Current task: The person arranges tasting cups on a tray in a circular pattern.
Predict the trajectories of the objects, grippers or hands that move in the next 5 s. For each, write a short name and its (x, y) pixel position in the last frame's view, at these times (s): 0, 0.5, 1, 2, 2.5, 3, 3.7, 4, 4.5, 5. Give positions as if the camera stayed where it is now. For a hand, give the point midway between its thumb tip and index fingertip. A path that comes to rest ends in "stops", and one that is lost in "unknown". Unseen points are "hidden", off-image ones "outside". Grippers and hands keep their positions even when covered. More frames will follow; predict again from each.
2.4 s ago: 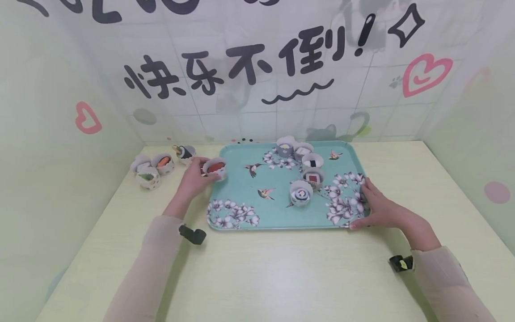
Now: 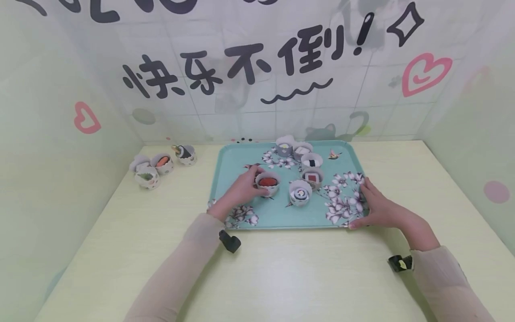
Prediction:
paper cup with red roe sushi: (268, 184) (275, 188) (277, 189) stops
left hand: (261, 181) (268, 186) (270, 188) (266, 186) (251, 178) (226, 169) (180, 164) (160, 163) (135, 164) (135, 172)

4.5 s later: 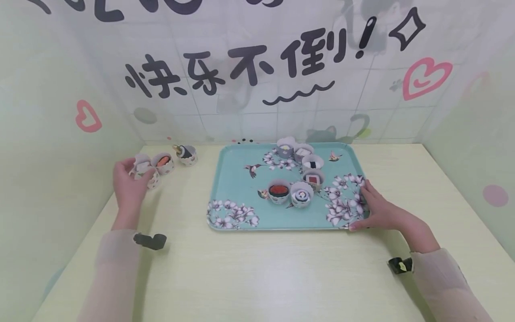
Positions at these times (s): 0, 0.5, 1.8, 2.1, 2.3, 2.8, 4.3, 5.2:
paper cup with green-topped sushi: (150, 179) (147, 178) (154, 177) (163, 175) (169, 174) (182, 170) (214, 167) (244, 169)
left hand: (137, 163) (135, 172) (145, 174) (153, 172) (159, 171) (171, 167) (205, 165) (233, 166)

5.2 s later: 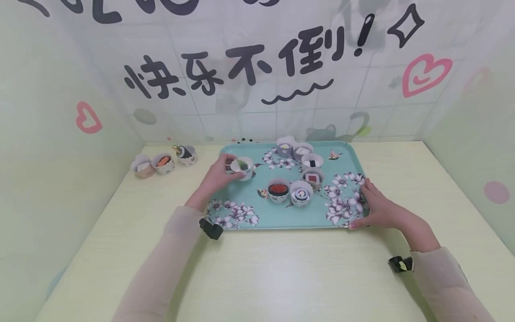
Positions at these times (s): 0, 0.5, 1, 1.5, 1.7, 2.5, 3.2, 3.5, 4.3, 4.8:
paper cup with green-topped sushi: (243, 168) (254, 171) (261, 173) (263, 177) (263, 179) stops
left hand: (233, 166) (245, 169) (253, 172) (255, 176) (255, 177) (252, 177) (241, 171) (233, 170) (211, 165) (197, 163)

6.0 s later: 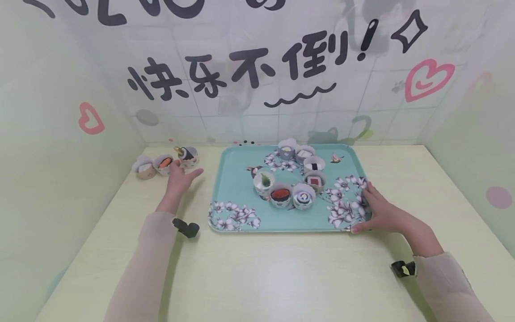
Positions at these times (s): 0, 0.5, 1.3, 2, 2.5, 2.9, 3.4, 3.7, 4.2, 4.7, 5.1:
paper cup with seaweed cone hand roll: (188, 157) (188, 157) (187, 157) (192, 157) (201, 152) (210, 150) (227, 152) (237, 154) (254, 162) (258, 168) (259, 169)
left hand: (182, 164) (181, 161) (181, 157) (184, 156) (193, 152) (202, 151) (218, 153) (228, 155) (245, 164) (251, 169) (250, 169)

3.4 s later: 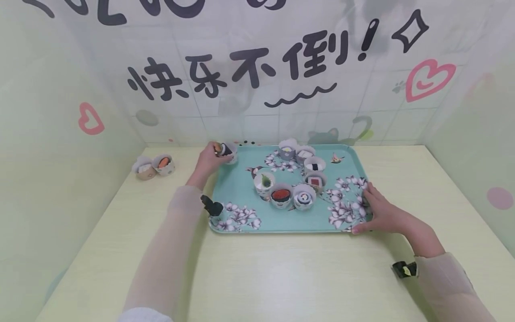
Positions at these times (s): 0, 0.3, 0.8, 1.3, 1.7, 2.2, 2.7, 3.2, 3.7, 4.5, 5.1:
paper cup with seaweed cone hand roll: (227, 152) (237, 154) (254, 163) (259, 169) stops
left hand: (218, 153) (228, 155) (245, 163) (252, 169) (250, 169) (231, 163) (198, 154) (156, 149) (131, 158) (136, 166) (137, 166)

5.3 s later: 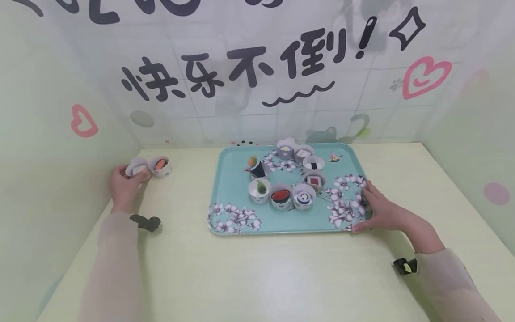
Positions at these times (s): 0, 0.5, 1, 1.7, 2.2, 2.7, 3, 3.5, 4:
paper cup with white sushi: (138, 170) (133, 159) (147, 138) (210, 126) (251, 134) (269, 150) (268, 152) (260, 148) (259, 157)
left hand: (132, 168) (126, 155) (140, 136) (203, 124) (245, 132) (263, 147) (262, 150) (254, 146) (252, 153)

